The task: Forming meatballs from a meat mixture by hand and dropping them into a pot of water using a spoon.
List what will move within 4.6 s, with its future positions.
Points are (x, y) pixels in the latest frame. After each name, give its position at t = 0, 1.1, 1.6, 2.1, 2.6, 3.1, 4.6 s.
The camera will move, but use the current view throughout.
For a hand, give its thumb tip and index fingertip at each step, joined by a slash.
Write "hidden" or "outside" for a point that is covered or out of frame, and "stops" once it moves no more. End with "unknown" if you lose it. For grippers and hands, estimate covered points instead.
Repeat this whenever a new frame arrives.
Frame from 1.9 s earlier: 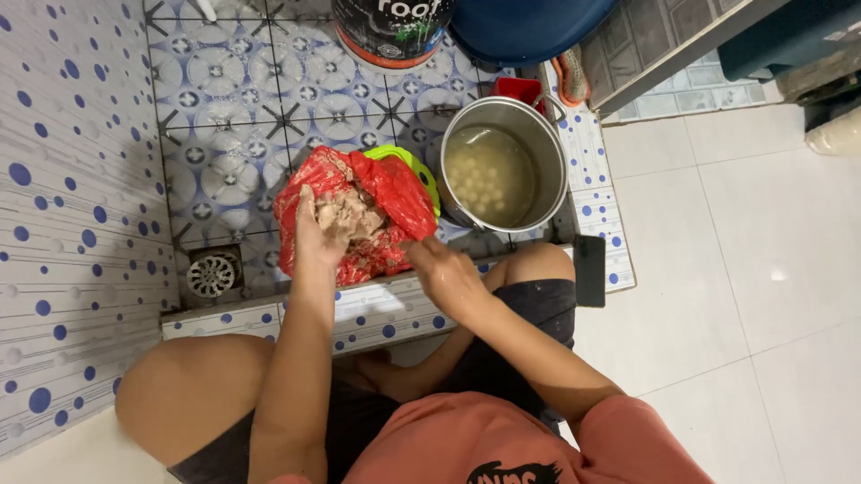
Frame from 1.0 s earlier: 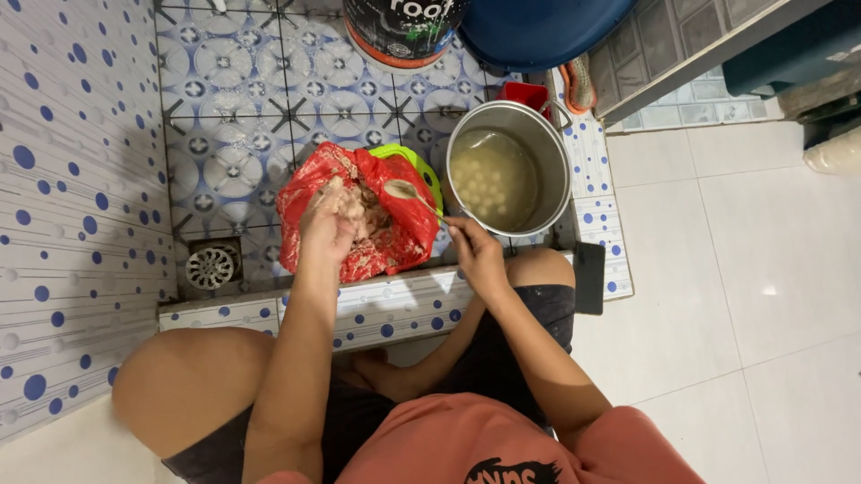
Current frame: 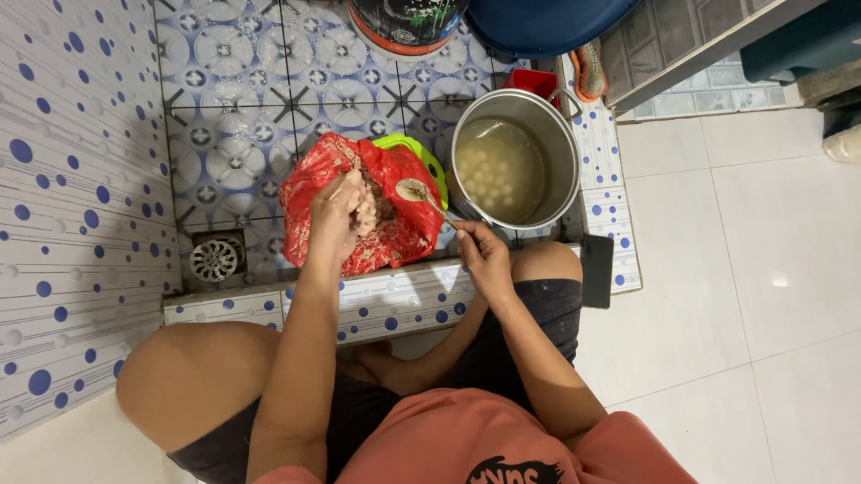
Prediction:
left hand: (350, 167)/(357, 186) (396, 198)/(383, 192) (398, 200)/(372, 206) (398, 204)/(387, 190) (368, 180)/(374, 195) (395, 212)/(384, 202) (399, 201)/(390, 193)

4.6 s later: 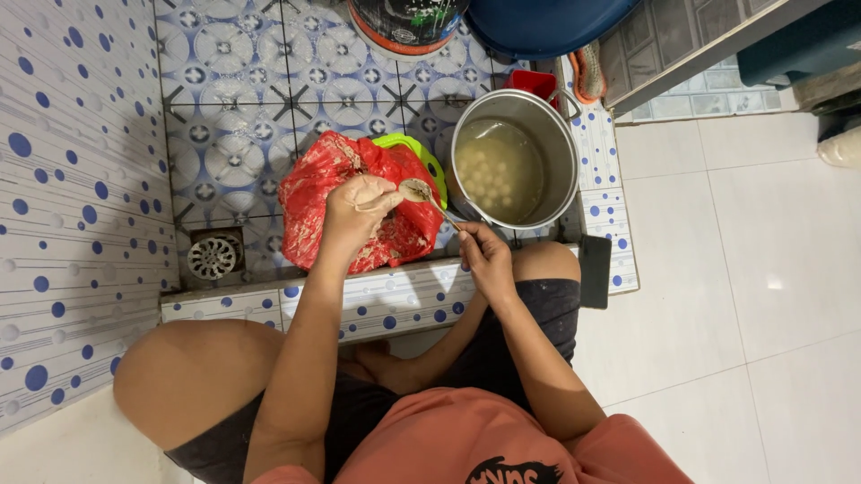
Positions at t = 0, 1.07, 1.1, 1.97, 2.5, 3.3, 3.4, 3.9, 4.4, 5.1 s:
gold metal spoon: (433, 203) (417, 187) (414, 187) (395, 214) (453, 190) (534, 177) (541, 172) (538, 185) stops
lump of meat mixture: (370, 199) (367, 201) (367, 201) (357, 198) (367, 200) (371, 198) (372, 200) (359, 207) stops
small pale meatball: (366, 194) (367, 197) (368, 197) (369, 207) (434, 173) hidden hidden hidden hidden hidden
left hand: (399, 200)/(391, 192) (404, 210)/(390, 196) (405, 211)/(391, 197) (373, 215)/(371, 211) (364, 224)/(368, 219) (367, 219)/(369, 219) (365, 214)/(362, 215) (362, 231)/(364, 210) (366, 240)/(372, 236) (361, 254)/(365, 231)
right hand: (464, 234)/(455, 227) (460, 222)/(450, 212) (457, 222)/(448, 212) (424, 239)/(417, 235) (488, 220)/(479, 217) (549, 196)/(551, 184) (555, 193)/(559, 182) (552, 217)/(545, 210) stops

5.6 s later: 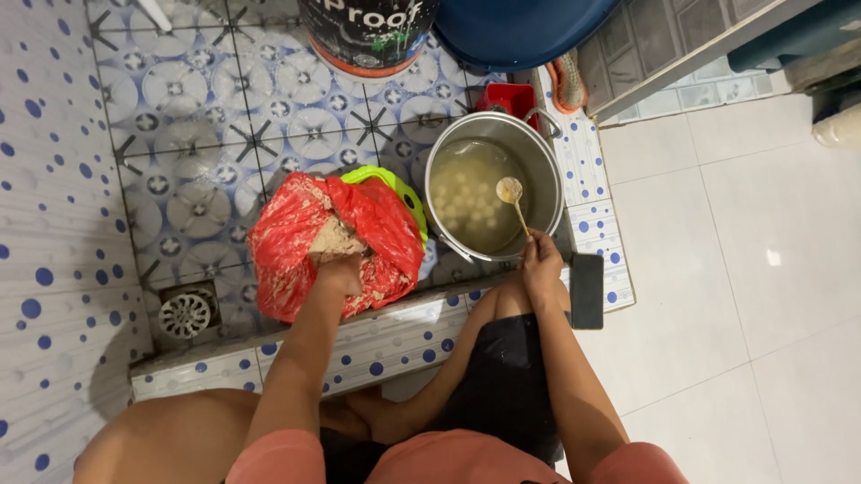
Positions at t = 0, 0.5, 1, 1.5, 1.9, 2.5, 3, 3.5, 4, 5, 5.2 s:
gold metal spoon: (517, 207) (514, 207) (515, 208) (514, 209) (517, 210) (523, 218) (517, 218) (516, 218) (517, 219) (549, 215) (547, 215)
lump of meat mixture: (336, 241) (333, 246) (332, 243) (331, 243) (327, 247) (303, 257) (307, 258) (311, 267) (313, 271) (321, 272) (323, 278)
left hand: (353, 282)/(356, 260) (340, 289)/(342, 279) (337, 282)/(339, 266) (323, 268)/(323, 247) (321, 224)/(320, 223) (273, 219)/(277, 213) (321, 233)/(297, 239) (306, 233)/(297, 226) (333, 235)/(302, 264) (307, 230)/(316, 247) (343, 239)/(334, 231)
right hand: (531, 238)/(524, 232) (530, 237)/(523, 230) (532, 237)/(523, 231) (531, 237)/(524, 230) (531, 238)/(524, 232) (534, 251)/(526, 243) (529, 245)/(521, 239) (529, 246)/(522, 239) (528, 246)/(522, 240) (553, 244)/(549, 237) (551, 245)/(547, 236)

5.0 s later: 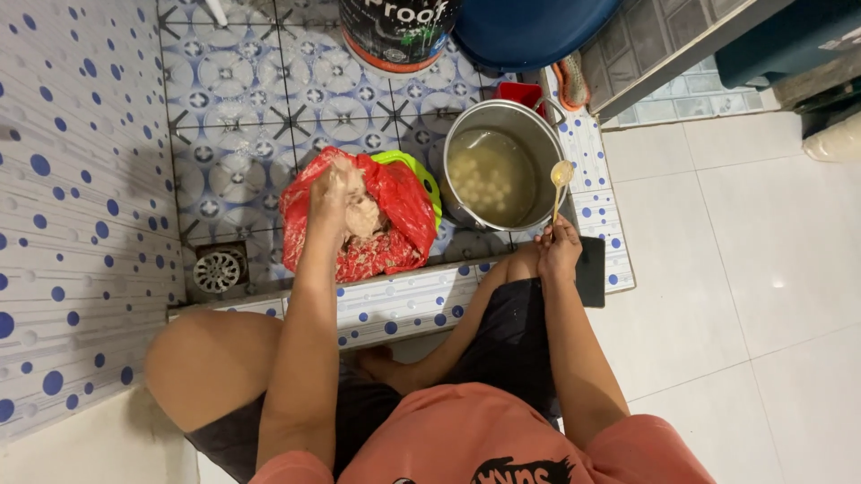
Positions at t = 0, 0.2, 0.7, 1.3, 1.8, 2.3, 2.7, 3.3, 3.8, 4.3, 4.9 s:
gold metal spoon: (558, 192) (556, 192) (555, 191) (556, 191) (554, 190) (503, 157) (439, 155) (385, 163) (384, 175) (399, 205) (499, 173)
small pale meatball: hidden hidden (342, 177) (351, 182) (352, 184) (352, 186) (353, 183) (353, 178) (360, 177) (379, 194) (487, 167)
left hand: (346, 168)/(352, 186) (377, 178)/(369, 172) (384, 183)/(360, 189) (390, 192)/(375, 183) (341, 149)/(363, 183) (390, 198)/(373, 198) (373, 175)/(375, 193) (398, 185)/(375, 189) (389, 191)/(378, 190) (376, 204)/(374, 206) (372, 213)/(372, 212)
right hand: (562, 219)/(558, 213) (559, 220)/(556, 213) (558, 219)/(555, 212) (558, 219)/(554, 213) (558, 219)/(553, 213) (520, 195)/(515, 186) (471, 191)/(462, 178) (429, 198)/(416, 185) (423, 207)/(408, 194) (441, 225)/(430, 222) (516, 187)/(511, 187)

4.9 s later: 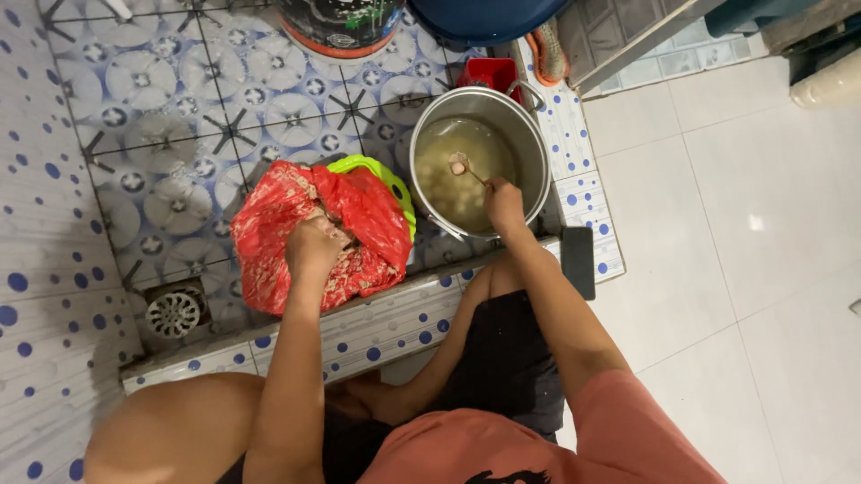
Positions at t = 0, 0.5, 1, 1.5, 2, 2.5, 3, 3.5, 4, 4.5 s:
gold metal spoon: (471, 172) (480, 157) (515, 185) (515, 183) (517, 188) (484, 210) (522, 201) (515, 198) stops
lump of meat mixture: (327, 229) (326, 234) (322, 230) (323, 237) (324, 244) (319, 239) (317, 248) (316, 254) (322, 256) (320, 262)
left hand: (337, 238)/(337, 235) (323, 232)/(319, 232) (341, 246)/(346, 236) (333, 259)/(335, 258) (319, 255)/(326, 225) (297, 215)/(295, 212) (315, 225)/(293, 231) (275, 204)/(318, 236) (352, 238)/(332, 231) (295, 218)/(330, 242)
right hand: (490, 186)/(485, 186) (502, 177)/(495, 171) (534, 216)/(524, 210) (531, 213)/(522, 207) (534, 215)/(525, 208) (505, 243)/(497, 235) (534, 233)/(526, 225) (528, 228)/(521, 219) stops

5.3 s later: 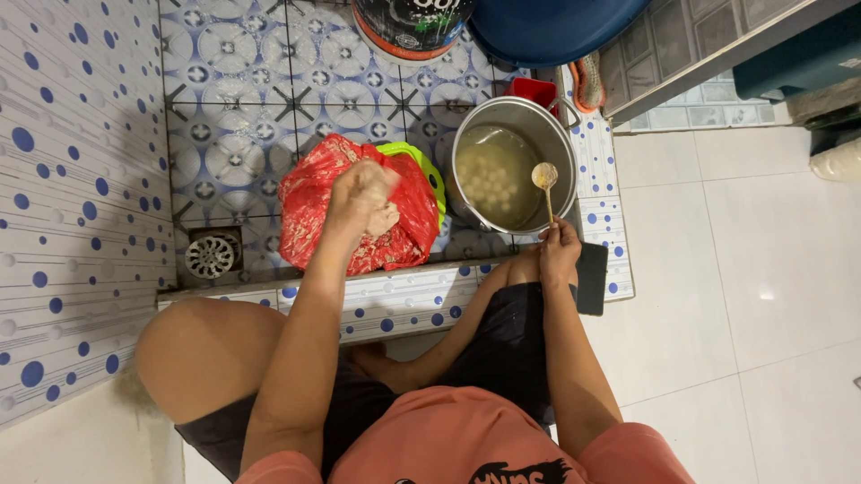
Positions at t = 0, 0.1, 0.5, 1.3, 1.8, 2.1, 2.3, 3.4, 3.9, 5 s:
gold metal spoon: (548, 194) (547, 194) (548, 194) (548, 195) (548, 194) (546, 194) (546, 195) (549, 179) (485, 161) (399, 187)
left hand: (392, 175)/(381, 190) (376, 155)/(384, 192) (409, 193)/(397, 182) (409, 193)/(400, 171) (412, 192)/(383, 201) (397, 173)/(393, 188) (408, 192)/(398, 172) (407, 198)/(396, 179) (398, 180)/(394, 185) (400, 200)/(390, 193)
right hand: (557, 222)/(551, 216) (558, 222)/(551, 216) (557, 223)/(551, 216) (558, 222)/(551, 216) (557, 222)/(550, 216) (556, 222)/(550, 216) (557, 222)/(550, 216) (562, 214)/(554, 205) (513, 203)/(505, 191) (437, 223)/(424, 209)

